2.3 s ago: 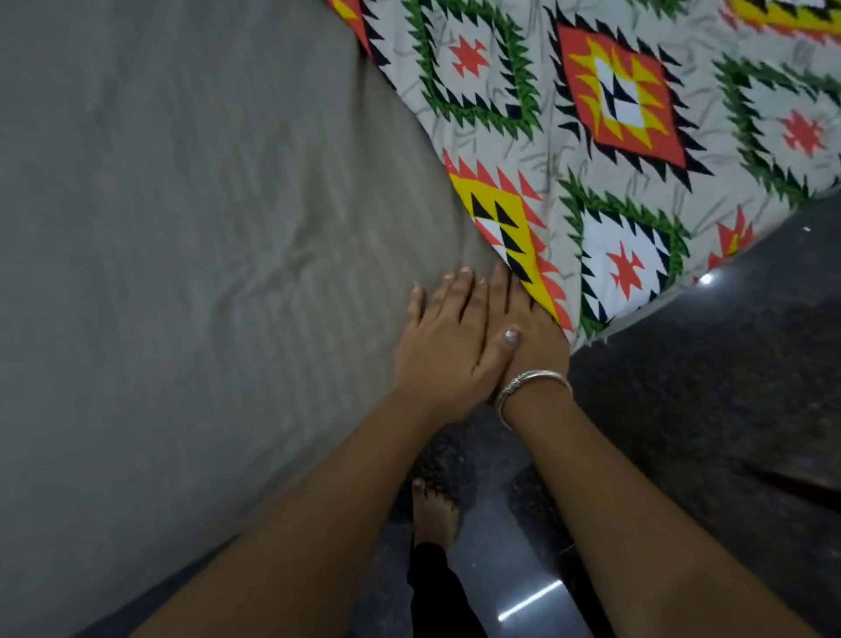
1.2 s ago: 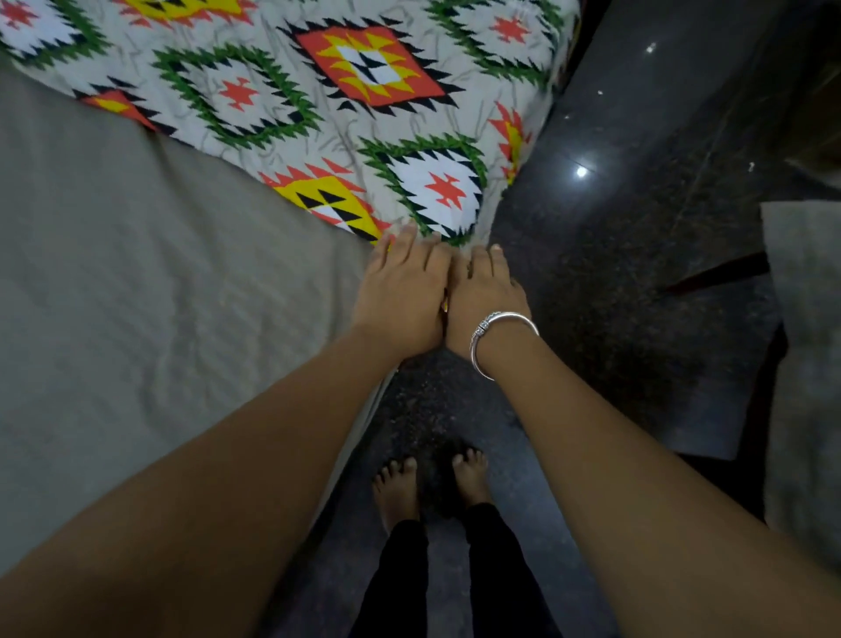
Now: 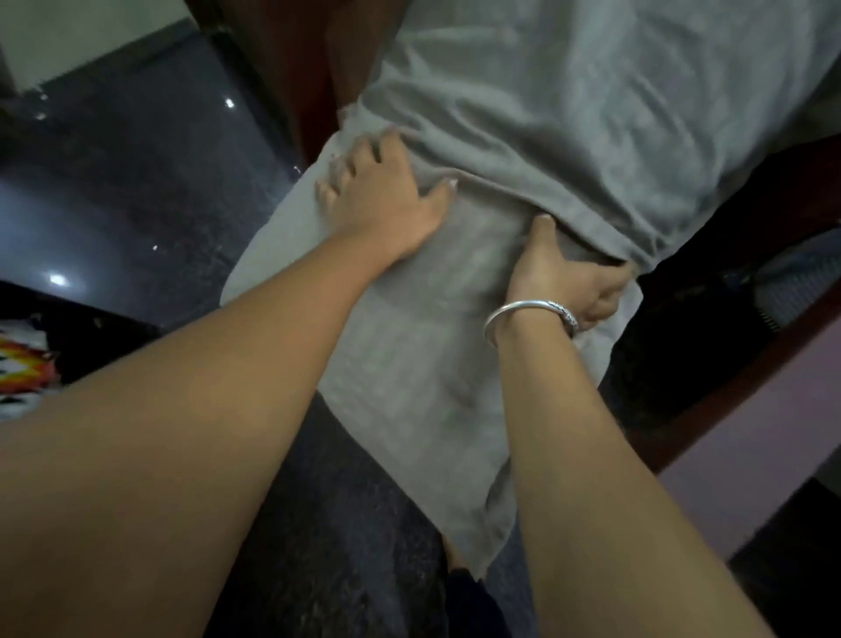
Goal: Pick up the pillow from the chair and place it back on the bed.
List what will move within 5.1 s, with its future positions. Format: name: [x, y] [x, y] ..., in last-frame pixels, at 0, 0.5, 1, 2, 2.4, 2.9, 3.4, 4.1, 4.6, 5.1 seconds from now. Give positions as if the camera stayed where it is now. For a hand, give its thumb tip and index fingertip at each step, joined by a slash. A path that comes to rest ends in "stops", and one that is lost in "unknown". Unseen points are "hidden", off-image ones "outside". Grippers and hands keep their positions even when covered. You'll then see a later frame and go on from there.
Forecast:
grey-beige pillow: [526, 184] [493, 167] [366, 173] hidden hidden hidden hidden hidden outside outside
left hand: [451, 181]/[390, 127] [417, 172]/[402, 166] [238, 177]/[228, 135] unknown

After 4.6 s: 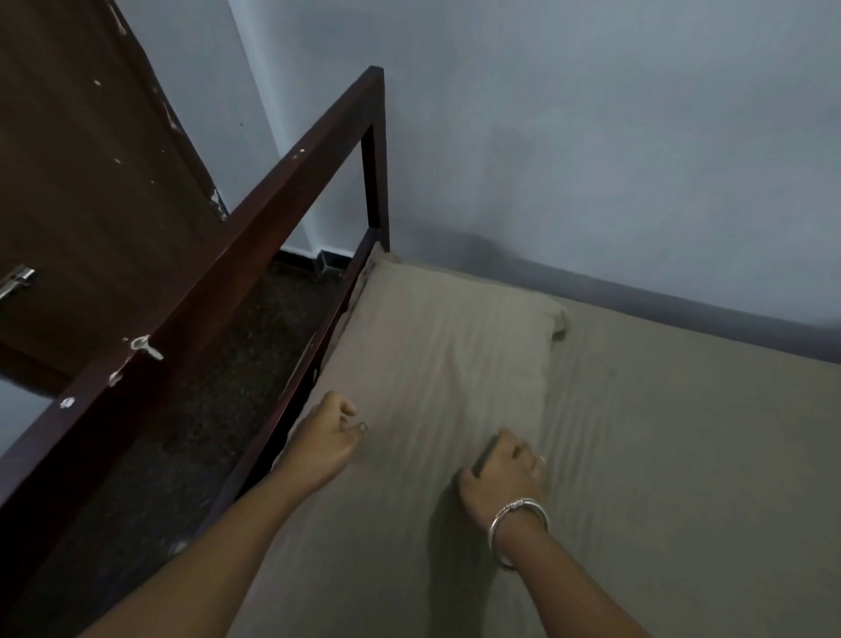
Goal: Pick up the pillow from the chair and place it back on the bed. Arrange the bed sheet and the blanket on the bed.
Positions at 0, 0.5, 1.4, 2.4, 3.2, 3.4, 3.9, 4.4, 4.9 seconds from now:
grey-beige striped bed sheet: [696, 487] [696, 487] [696, 487] [696, 487] [696, 487] [696, 487] [696, 487] outside outside
left hand: [364, 421]/[351, 414] [445, 334]/[450, 307] [415, 471]/[420, 416] outside/[339, 594] outside outside outside outside outside
right hand: [462, 463]/[503, 428] [446, 343]/[455, 309] [419, 435]/[438, 397] outside/[476, 606] outside outside outside outside outside

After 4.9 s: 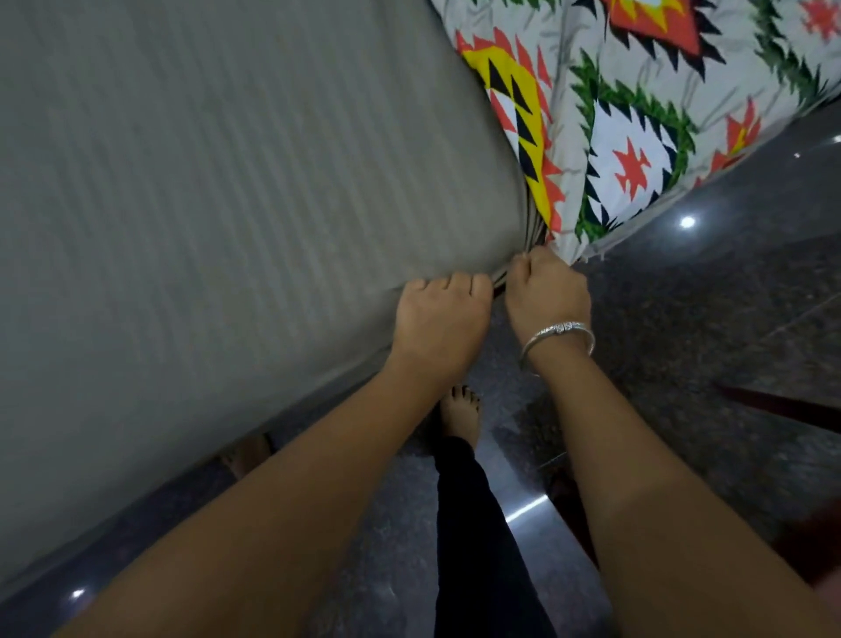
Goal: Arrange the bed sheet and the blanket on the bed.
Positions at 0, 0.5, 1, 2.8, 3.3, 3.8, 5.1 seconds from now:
colourful geometric patterned blanket: [631, 92] [631, 92] [647, 35] [612, 163] [601, 165] [591, 167] outside
grey-beige striped bed sheet: [210, 210] [198, 186] [198, 186] [212, 227] [208, 216] stops
left hand: [469, 304]/[466, 314] [429, 224]/[412, 180] [558, 136]/[535, 183] [477, 311]/[483, 294] [486, 292]/[502, 255] [484, 303]/[478, 290] outside
right hand: [526, 248]/[529, 269] [440, 224]/[431, 187] [559, 198]/[566, 190] [519, 277]/[519, 267] unknown

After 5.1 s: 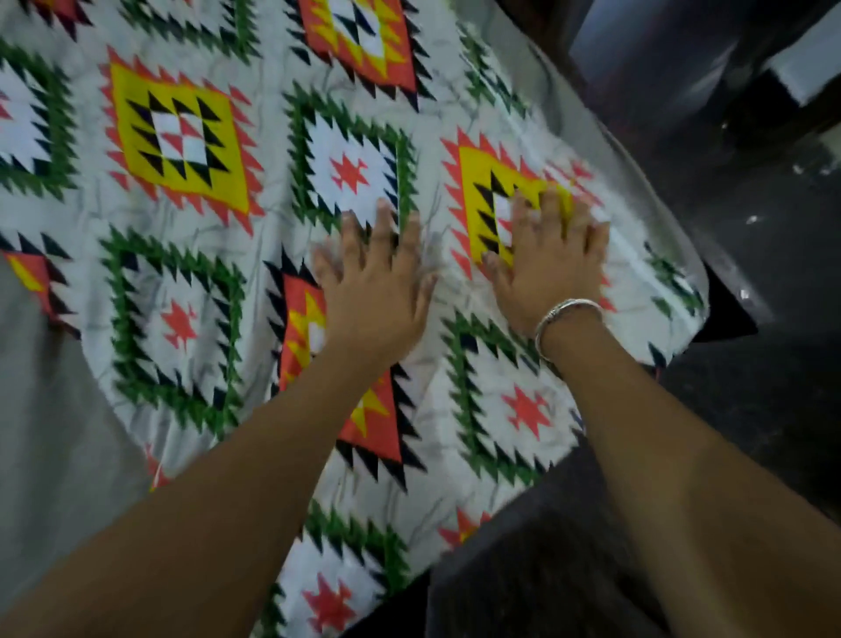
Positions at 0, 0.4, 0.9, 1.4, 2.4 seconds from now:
colourful geometric patterned blanket: [302, 210] [294, 161] [244, 137] [247, 126] [247, 126]
left hand: [432, 269]/[409, 209] [475, 171]/[460, 118] [371, 112]/[335, 65] [283, 144]/[244, 103] [138, 47]/outside
right hand: [490, 247]/[517, 188] [467, 150]/[468, 90] [400, 92]/[400, 40] [303, 123]/[280, 65] [134, 48]/outside

